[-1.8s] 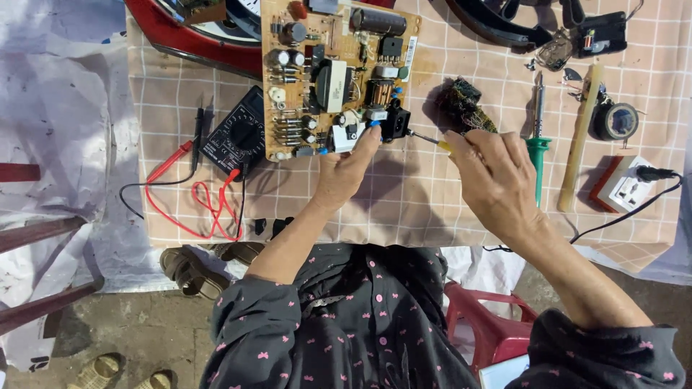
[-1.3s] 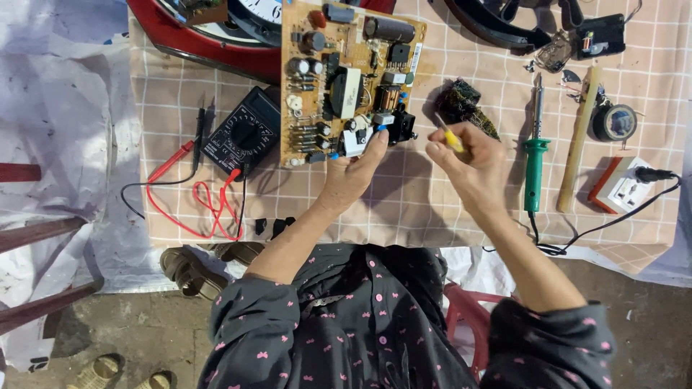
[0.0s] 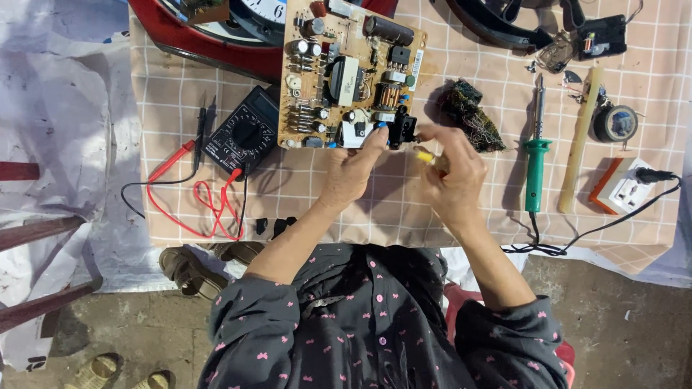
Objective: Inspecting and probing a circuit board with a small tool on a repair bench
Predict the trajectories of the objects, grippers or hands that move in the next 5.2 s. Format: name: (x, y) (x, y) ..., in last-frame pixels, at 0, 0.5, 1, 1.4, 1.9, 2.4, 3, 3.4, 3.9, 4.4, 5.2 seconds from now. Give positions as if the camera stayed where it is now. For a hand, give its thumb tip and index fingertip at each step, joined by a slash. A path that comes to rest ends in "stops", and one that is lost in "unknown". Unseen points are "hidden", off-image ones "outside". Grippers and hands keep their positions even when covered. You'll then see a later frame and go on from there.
circuit board: (349, 78) (352, 79) (348, 77) (346, 74) (346, 74) (347, 72) (381, 82) (389, 83) (393, 84) (399, 91) (333, 118)
yellow screwdriver: (426, 157) (448, 156) (490, 137) (494, 136) (528, 122) (507, 91) (525, 92) (508, 86) (501, 87) (495, 89) (512, 93)
dark wire scouring pad: (469, 113) (469, 113) (469, 113) (469, 113) (465, 100) (456, 61) (467, 70) stops
small silver screw: (417, 137) (433, 142) (449, 147) (453, 149) hidden hidden hidden hidden hidden hidden hidden
left hand: (397, 141)/(392, 138) (393, 146)/(389, 137) (384, 146)/(375, 130) (379, 145)/(369, 128) (376, 140)/(365, 122) (385, 126)/(376, 119) (389, 163)/(383, 147) (404, 168)/(400, 155) (405, 168)/(403, 164) (406, 167)/(404, 167) (337, 182)/(331, 162)
right hand: (427, 150)/(422, 140) (433, 145)/(430, 143) (454, 145)/(449, 139) (461, 144)/(457, 141) (503, 118)/(497, 114) (490, 89)/(490, 88) (513, 97)/(514, 94) (504, 100)/(509, 89) (499, 103)/(507, 88) (497, 95)/(507, 89) (505, 122)/(505, 121)

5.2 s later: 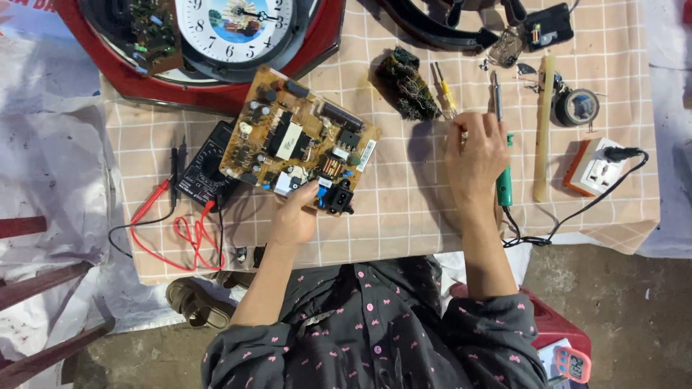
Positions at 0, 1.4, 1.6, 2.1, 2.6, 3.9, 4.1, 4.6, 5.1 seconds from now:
circuit board: (301, 140) (335, 134) (328, 131) (319, 123) (319, 123) (337, 147) (341, 154) (382, 128) (354, 171)
left hand: (312, 201)/(305, 182) (342, 158)/(341, 157) (343, 163)/(340, 160) (346, 170)/(344, 156) (341, 180)/(350, 169) (351, 170)/(348, 170) (346, 172)/(346, 170) (362, 215)/(362, 182) (364, 180)/(366, 105)
right hand: (459, 124)/(457, 124) (456, 118)/(456, 118) (457, 118)/(457, 118) (478, 117)/(471, 111) (480, 115)/(472, 113) (390, 156)/(379, 143) (389, 175)/(371, 157) (433, 132)/(428, 128) (400, 153)/(394, 150)

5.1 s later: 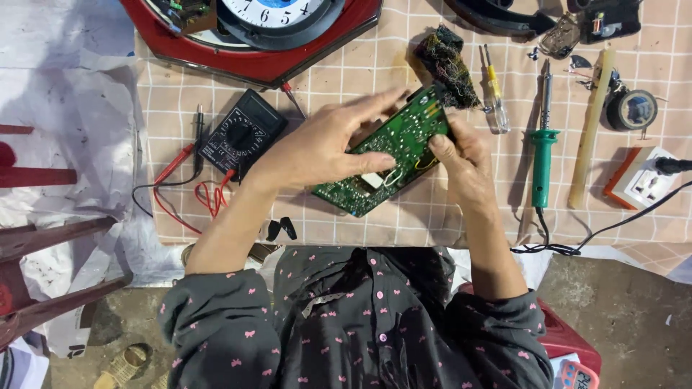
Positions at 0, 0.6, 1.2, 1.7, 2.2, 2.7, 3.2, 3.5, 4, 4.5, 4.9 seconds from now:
circuit board: (384, 153) (379, 155) (382, 161) (383, 167) (385, 167) (389, 157) (391, 156) (390, 156) (393, 157) (399, 160) (402, 163)
yellow screwdriver: (494, 88) (494, 88) (492, 86) (445, 160) (432, 163) (439, 179) (450, 171) (455, 179) (456, 179) (463, 187) (470, 189)
left hand: (395, 163)/(406, 82) (381, 159)/(396, 97) (380, 168)/(388, 102) (379, 170)/(386, 104) (382, 172)/(392, 108) (373, 176)/(399, 110) (376, 179)/(395, 113) (376, 181)/(395, 119) (381, 182)/(396, 123) (384, 186)/(406, 131) (387, 190)/(412, 133)
right hand: (435, 139)/(428, 135) (415, 134)/(414, 127) (507, 122)/(516, 116) (480, 172)/(479, 163) (461, 174)/(467, 158) (462, 196)/(474, 176) (483, 182)/(482, 172) (477, 180)/(487, 168) (464, 184)/(481, 170) (461, 182)/(477, 158) (465, 170)/(488, 168)

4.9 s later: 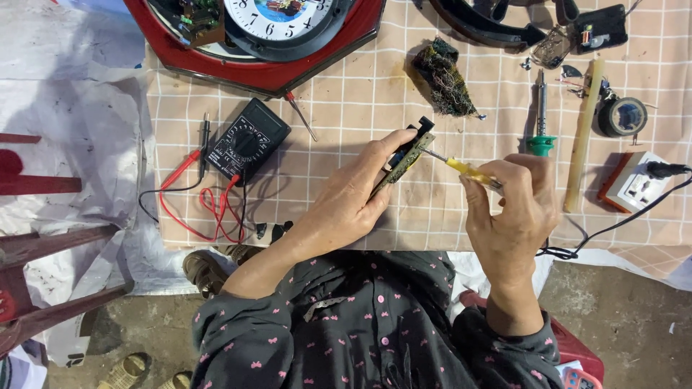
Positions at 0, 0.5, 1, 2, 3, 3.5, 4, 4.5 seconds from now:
circuit board: (402, 161) (403, 162) (411, 166) (412, 164) (410, 164) (411, 165) stops
yellow screwdriver: (464, 170) (460, 169) (462, 159) (470, 168) (467, 167) (441, 192) (466, 171) (432, 198)
left hand: (388, 188)/(411, 133) (394, 188)/(416, 134) (397, 192)/(427, 138) (399, 191)/(429, 137) (399, 192)/(428, 137) (400, 191)/(428, 133) (400, 191)/(429, 137) (401, 194)/(430, 140)
right hand: (463, 168)/(484, 166) (450, 172)/(475, 165) (435, 151)/(437, 160) (432, 146)/(438, 150) (437, 151)/(439, 153) (436, 150)/(442, 152) (436, 149)/(440, 153) (444, 152)/(441, 153)

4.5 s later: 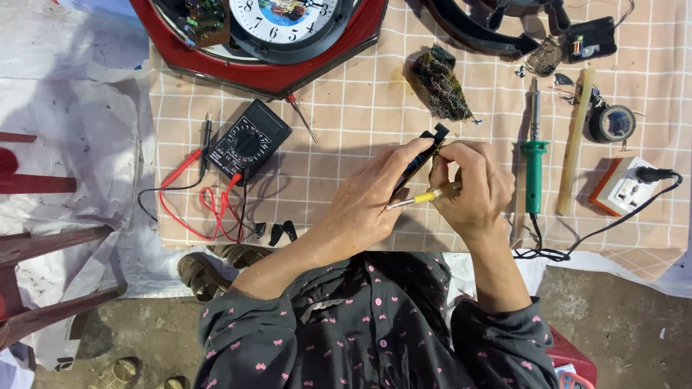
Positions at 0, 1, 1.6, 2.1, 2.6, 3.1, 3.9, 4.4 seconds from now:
circuit board: (416, 164) (414, 165) (423, 169) (398, 161) (399, 188) (392, 181) (389, 154) (380, 148)
yellow screwdriver: (431, 196) (446, 191) (458, 191) (457, 167) (439, 184) (432, 179) (449, 192) (437, 189)
left hand: (402, 191)/(431, 137) (401, 191)/(431, 134) (402, 198)/(434, 143) (391, 187)/(416, 133) (385, 188)/(391, 130) (384, 187)/(387, 130) (374, 183)/(402, 151) (360, 183)/(391, 155)
right hand: (444, 152)/(441, 152) (440, 155)/(439, 158) (447, 159)/(443, 167) (456, 179)/(451, 166) (448, 194)/(433, 184) (440, 188)/(426, 180) (453, 200)/(453, 186) (445, 199)/(449, 202)

